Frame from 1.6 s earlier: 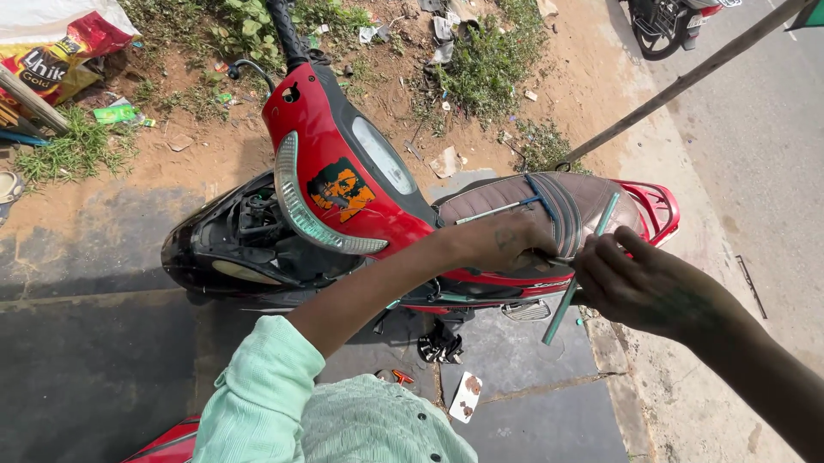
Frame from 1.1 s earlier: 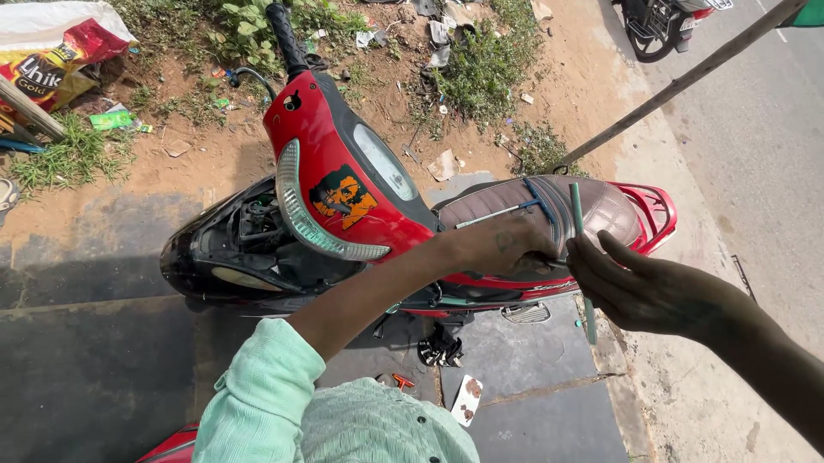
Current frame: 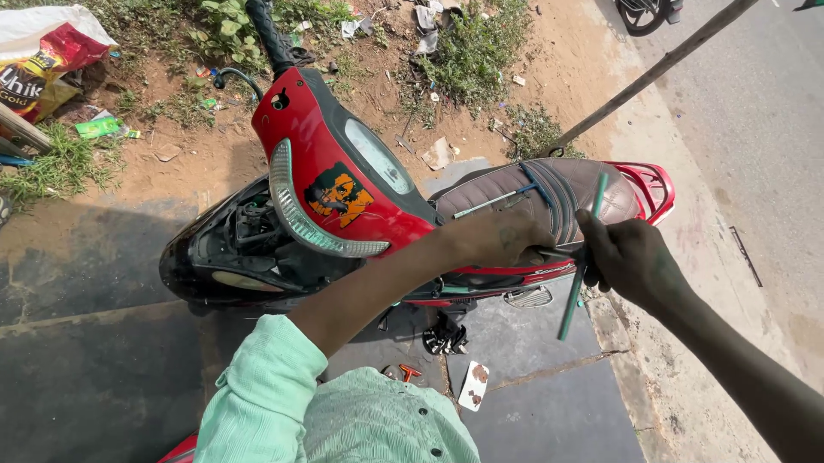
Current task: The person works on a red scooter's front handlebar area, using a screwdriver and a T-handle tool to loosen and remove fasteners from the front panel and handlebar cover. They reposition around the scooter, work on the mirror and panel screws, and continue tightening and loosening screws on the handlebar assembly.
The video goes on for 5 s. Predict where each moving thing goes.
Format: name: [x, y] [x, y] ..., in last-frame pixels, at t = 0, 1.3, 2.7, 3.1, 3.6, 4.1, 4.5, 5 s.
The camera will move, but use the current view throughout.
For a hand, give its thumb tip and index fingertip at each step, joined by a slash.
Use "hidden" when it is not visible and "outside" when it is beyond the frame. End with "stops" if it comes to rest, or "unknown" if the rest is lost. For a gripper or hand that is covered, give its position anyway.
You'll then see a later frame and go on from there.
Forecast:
green T-handle socket wrench: [577, 257] [576, 262] [569, 253] [541, 258] [562, 264] [541, 266] [572, 242] [595, 301]
left hand: [542, 256]/[545, 252] [545, 269]/[554, 259] [533, 257]/[545, 256] [524, 271]/[544, 262] [530, 264]/[544, 259] [525, 267]/[541, 264] [539, 270]/[555, 267] [556, 287]/[571, 284]
right hand: [583, 255]/[603, 258] [613, 281]/[565, 254] [587, 252]/[597, 265] [588, 272]/[552, 248] [552, 279]/[585, 260] [534, 289]/[542, 247] [552, 261]/[585, 188] [616, 269]/[595, 254]

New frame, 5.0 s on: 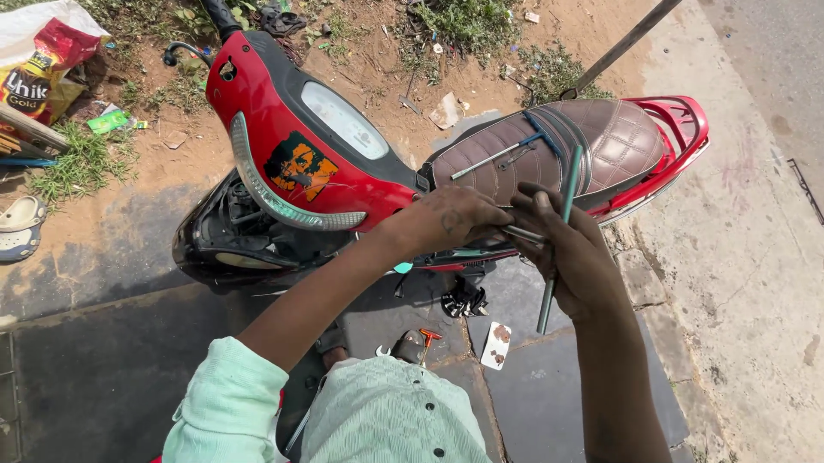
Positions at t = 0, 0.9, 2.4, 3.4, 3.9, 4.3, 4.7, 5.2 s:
green T-handle socket wrench: [534, 238] [432, 302] [403, 234] [430, 233] [433, 235] [426, 233] [410, 229] [374, 198]
oval rear-view mirror: [403, 266] [403, 266] [403, 266] [397, 244] [372, 206] [396, 228] [380, 231] [380, 231]
left hand: [494, 230]/[512, 224] [458, 324]/[459, 322] [360, 201]/[360, 203] [412, 262]/[396, 234] [381, 229]/[372, 202] [405, 248]/[395, 225] [374, 223]/[364, 218] [349, 189]/[349, 190]
right hand: [544, 199]/[530, 186] [468, 334]/[470, 318] [401, 259]/[403, 253] [420, 256]/[420, 252] [421, 257]/[422, 255] [416, 256]/[418, 253] [407, 252]/[409, 249] [371, 217]/[371, 210]

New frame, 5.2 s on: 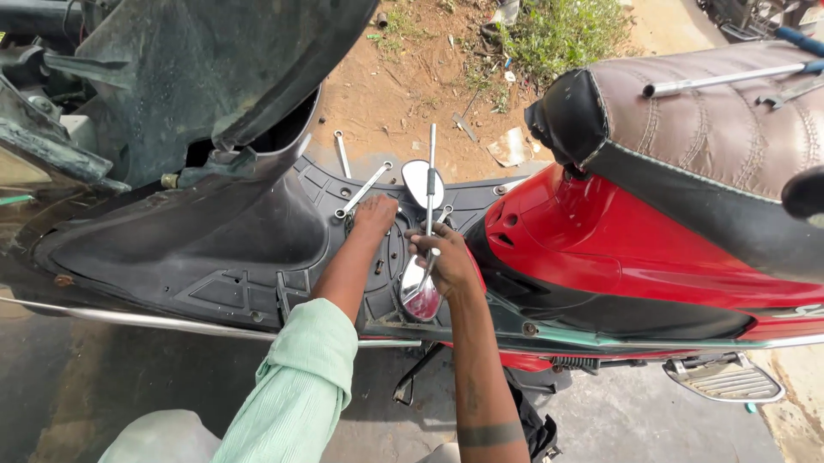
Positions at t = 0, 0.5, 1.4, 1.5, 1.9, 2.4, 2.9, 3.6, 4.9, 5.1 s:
green T-handle socket wrench: [430, 199] [465, 261] [483, 327] [501, 309] [588, 274] [556, 215] [546, 188] [516, 135] hidden hidden
small metal bolt: hidden [399, 211] [445, 189] [453, 128] outside outside hidden hidden hidden hidden
left hand: [387, 207]/[387, 212] [400, 207]/[406, 202] [431, 189]/[461, 179] [470, 187]/[483, 145] outside [485, 57]/outside [470, 37]/outside outside unknown
right hand: [417, 235]/[419, 226] [470, 334]/[470, 312] [500, 394]/[495, 365] [519, 389]/[513, 357] [599, 409]/[657, 353] [588, 311]/[603, 267] [614, 263]/[590, 219] [612, 229]/[580, 211] unknown

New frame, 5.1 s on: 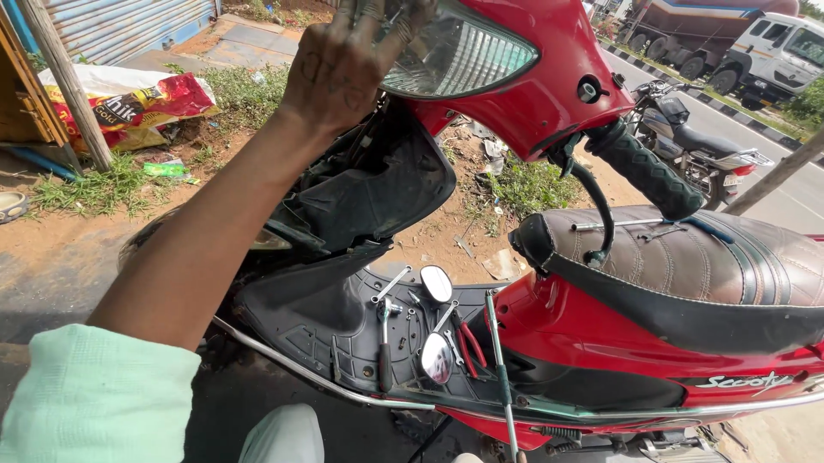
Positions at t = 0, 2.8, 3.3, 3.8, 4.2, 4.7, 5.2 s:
green T-handle socket wrench: hidden hidden hidden [611, 318] [636, 290] [668, 322] [706, 361]
red scooter handlebar with headlight: [509, 58] hidden outside hidden hidden hidden hidden

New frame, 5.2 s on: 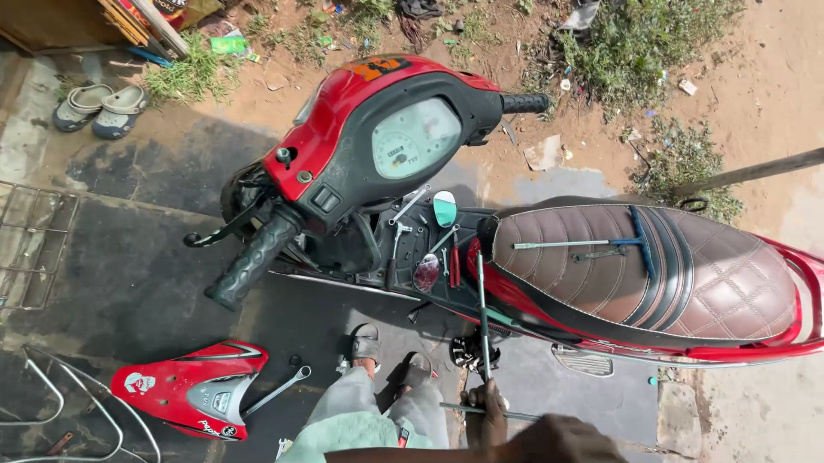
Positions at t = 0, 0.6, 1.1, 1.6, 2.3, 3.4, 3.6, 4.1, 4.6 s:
green T-handle socket wrench: [485, 332] [455, 322] [468, 278] [478, 284] [463, 255] stops
oval rear-view mirror: [426, 271] [426, 271] [426, 271] [426, 271] [426, 271] [426, 271] [426, 271] [444, 260] [431, 261]
orange-handled screwdriver with yellow shaft: hidden hidden hidden hidden [424, 410] [425, 400] [426, 349] [430, 275] [423, 262]
left hand: [575, 449]/[571, 429] [448, 262]/[454, 263] [475, 290]/[468, 276] [422, 345]/[419, 337] [417, 444]/[420, 444] [408, 382]/[410, 381] [435, 329]/[428, 329] [447, 262]/[423, 266] [436, 253]/[432, 251]
right hand: [492, 380]/[485, 390] [474, 351]/[467, 351] [476, 297]/[470, 294] [473, 316]/[475, 316] [445, 427]/[445, 428] [440, 424]/[443, 430] [466, 369]/[462, 368] [462, 256]/[464, 256] [447, 254]/[452, 251]

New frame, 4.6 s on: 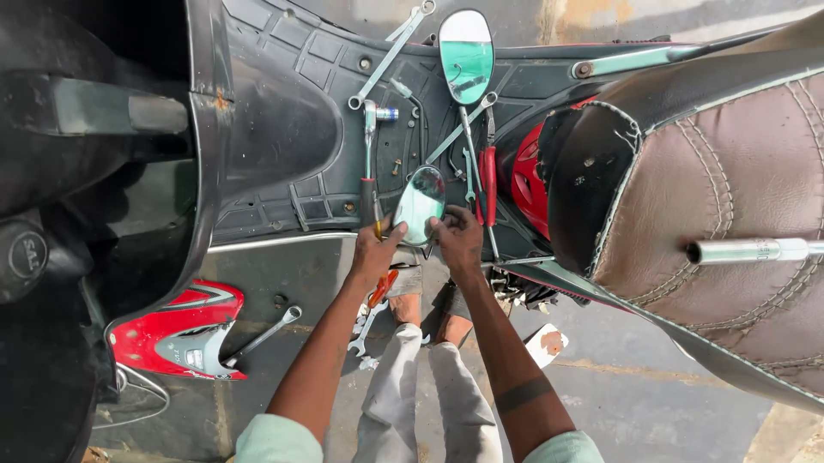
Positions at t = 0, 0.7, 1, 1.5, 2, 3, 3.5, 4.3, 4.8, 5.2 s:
oval rear-view mirror: [420, 205] [349, 183] stops
orange-handled screwdriver with yellow shaft: [381, 244] [324, 230] [401, 182] [412, 167] [425, 217] outside outside hidden hidden hidden
small metal screw: hidden hidden hidden hidden [452, 192] [360, 417] outside hidden hidden hidden
left hand: [406, 225]/[403, 215] [347, 215]/[330, 207] [417, 170]/[411, 164] [426, 159]/[414, 150] [440, 191]/[450, 197] [332, 422]/[358, 408] outside/[275, 462] unknown
right hand: [432, 218]/[444, 206] [448, 225]/[452, 217] [457, 228]/[461, 222] [459, 196]/[465, 192] [451, 224]/[464, 199] outside outside unknown

